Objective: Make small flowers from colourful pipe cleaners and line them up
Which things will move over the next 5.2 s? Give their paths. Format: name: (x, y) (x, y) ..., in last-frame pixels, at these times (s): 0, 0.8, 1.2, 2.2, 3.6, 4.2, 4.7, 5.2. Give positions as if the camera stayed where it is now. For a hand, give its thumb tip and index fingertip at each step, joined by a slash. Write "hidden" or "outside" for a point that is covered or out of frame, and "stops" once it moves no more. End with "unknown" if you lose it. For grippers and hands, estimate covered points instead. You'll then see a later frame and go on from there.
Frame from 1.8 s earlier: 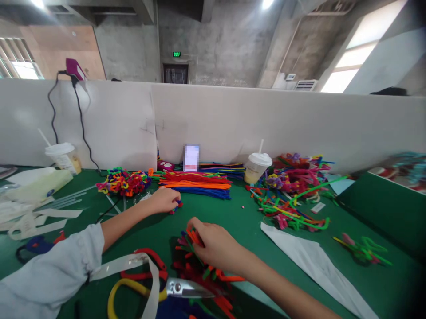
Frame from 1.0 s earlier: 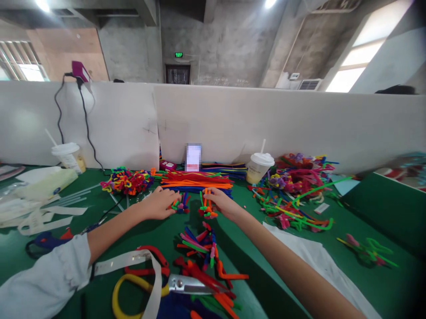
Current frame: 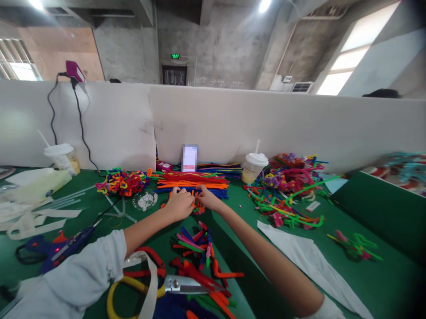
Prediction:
pipe-cleaner flower with pink head: hidden hidden hidden hidden hidden (170, 193) (159, 198) (162, 203)
left hand: (194, 205)/(192, 205) (196, 245)/(194, 237) (191, 254)/(194, 244) (187, 255)/(190, 245) (199, 232)/(204, 237) (170, 196)/(174, 189) (154, 200)/(160, 204) (158, 203)/(167, 204)
right hand: (196, 199)/(194, 190) (207, 196)/(203, 192) (203, 228)/(198, 232) (222, 199)/(223, 203) (225, 199)/(228, 197) (229, 195)/(229, 191) (228, 194)/(227, 191) (228, 194)/(224, 194)

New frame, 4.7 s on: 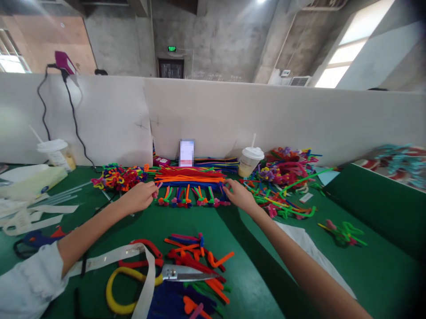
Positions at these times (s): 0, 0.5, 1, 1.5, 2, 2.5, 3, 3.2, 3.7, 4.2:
blue, purple and orange pipe-cleaner flower: (190, 239) (190, 239) (190, 239) (184, 237) (182, 232) (181, 233) (188, 218) (194, 208) stops
left hand: (151, 195)/(157, 198) (156, 197)/(165, 199) (171, 224)/(174, 221) (174, 224)/(176, 227) (168, 224)/(173, 227) (176, 234)/(178, 228) (182, 220)/(186, 217) (191, 207)/(192, 206) (191, 209)/(191, 208) (179, 205)/(186, 206)
right hand: (224, 187)/(223, 185) (224, 188)/(221, 188) (198, 242)/(195, 235) (198, 243)/(193, 220) (190, 247)/(187, 227) (188, 238)/(188, 237) (195, 233)/(194, 219) (206, 231)/(201, 226) (201, 238)/(200, 240) (211, 253)/(205, 249)

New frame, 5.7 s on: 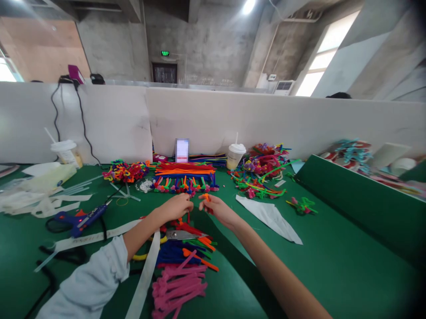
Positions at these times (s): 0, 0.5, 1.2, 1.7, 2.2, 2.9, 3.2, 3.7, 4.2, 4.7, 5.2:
orange-headed pipe-cleaner flower: (206, 198) (196, 196) (187, 197) (187, 201) (185, 202) (189, 202) (197, 196) (200, 194) (196, 195) (190, 200) (188, 202)
left hand: (189, 209)/(191, 212) (186, 207)/(185, 199) (183, 196)/(182, 199) (183, 204)/(179, 209) (182, 201)/(179, 208) (180, 201)/(179, 205) (170, 214)/(170, 219) (185, 242)/(189, 246) (187, 240)/(187, 244) (182, 207)/(182, 208) (180, 204)/(176, 211)
right hand: (202, 202)/(199, 200) (193, 198)/(192, 203) (185, 200)/(185, 208) (184, 206)/(187, 215) (182, 209)/(181, 218) (186, 208)/(183, 217) (191, 198)/(191, 210) (194, 195)/(193, 206) (192, 197)/(189, 206) (187, 204)/(190, 216) (187, 206)/(186, 213)

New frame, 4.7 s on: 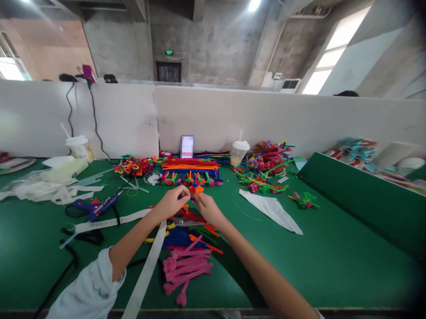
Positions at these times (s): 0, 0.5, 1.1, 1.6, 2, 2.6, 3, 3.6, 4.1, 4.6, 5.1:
left hand: (189, 196)/(189, 197) (187, 194)/(183, 200) (189, 194)/(185, 201) (190, 191)/(186, 200) (191, 190)/(185, 200) (191, 192)/(186, 202) (191, 192)/(188, 201) (189, 190)/(185, 201) (189, 190)/(187, 194) (191, 193)/(189, 198) (192, 200)/(188, 207)
right hand: (193, 195)/(196, 205) (193, 196)/(192, 203) (190, 196)/(189, 209) (191, 198)/(191, 206) (192, 196)/(190, 203) (190, 202)/(188, 210) (190, 202)/(188, 209) (191, 198)/(188, 208) (191, 199)/(190, 209) (189, 201)/(189, 212) (198, 192)/(196, 202)

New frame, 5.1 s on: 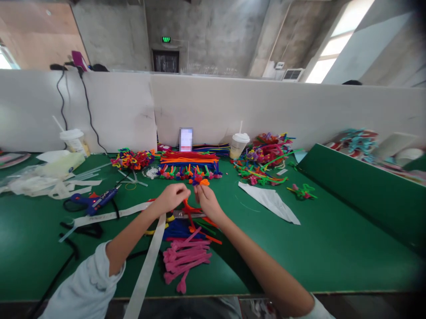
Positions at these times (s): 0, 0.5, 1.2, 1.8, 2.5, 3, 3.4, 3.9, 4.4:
orange-headed pipe-cleaner flower: (202, 182) (204, 180) (198, 186) (186, 197) (195, 186) stops
left hand: (191, 193)/(187, 200) (176, 232)/(174, 238) (190, 194)/(186, 198) (174, 258)/(167, 256) (184, 197)/(181, 200) (189, 187)/(184, 194) (192, 190)/(188, 195) (191, 191)/(188, 195) (194, 192)/(190, 202)
right hand: (197, 185)/(195, 195) (198, 182)/(197, 193) (196, 190)/(190, 194) (188, 205)/(190, 213) (193, 191)/(189, 196) (192, 189)/(192, 198) stops

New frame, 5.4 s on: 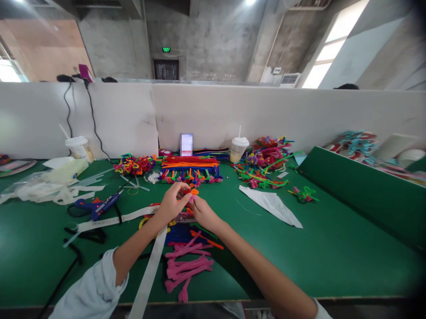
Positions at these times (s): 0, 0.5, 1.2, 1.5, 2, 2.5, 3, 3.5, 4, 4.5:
left hand: (189, 194)/(190, 190) (188, 189)/(186, 193) (189, 191)/(187, 194) (187, 195)/(190, 193) (190, 199)/(192, 199) (188, 199)/(192, 194) (185, 195)/(190, 190) (187, 197)/(193, 192) (187, 198)/(192, 196) (187, 197)/(191, 196)

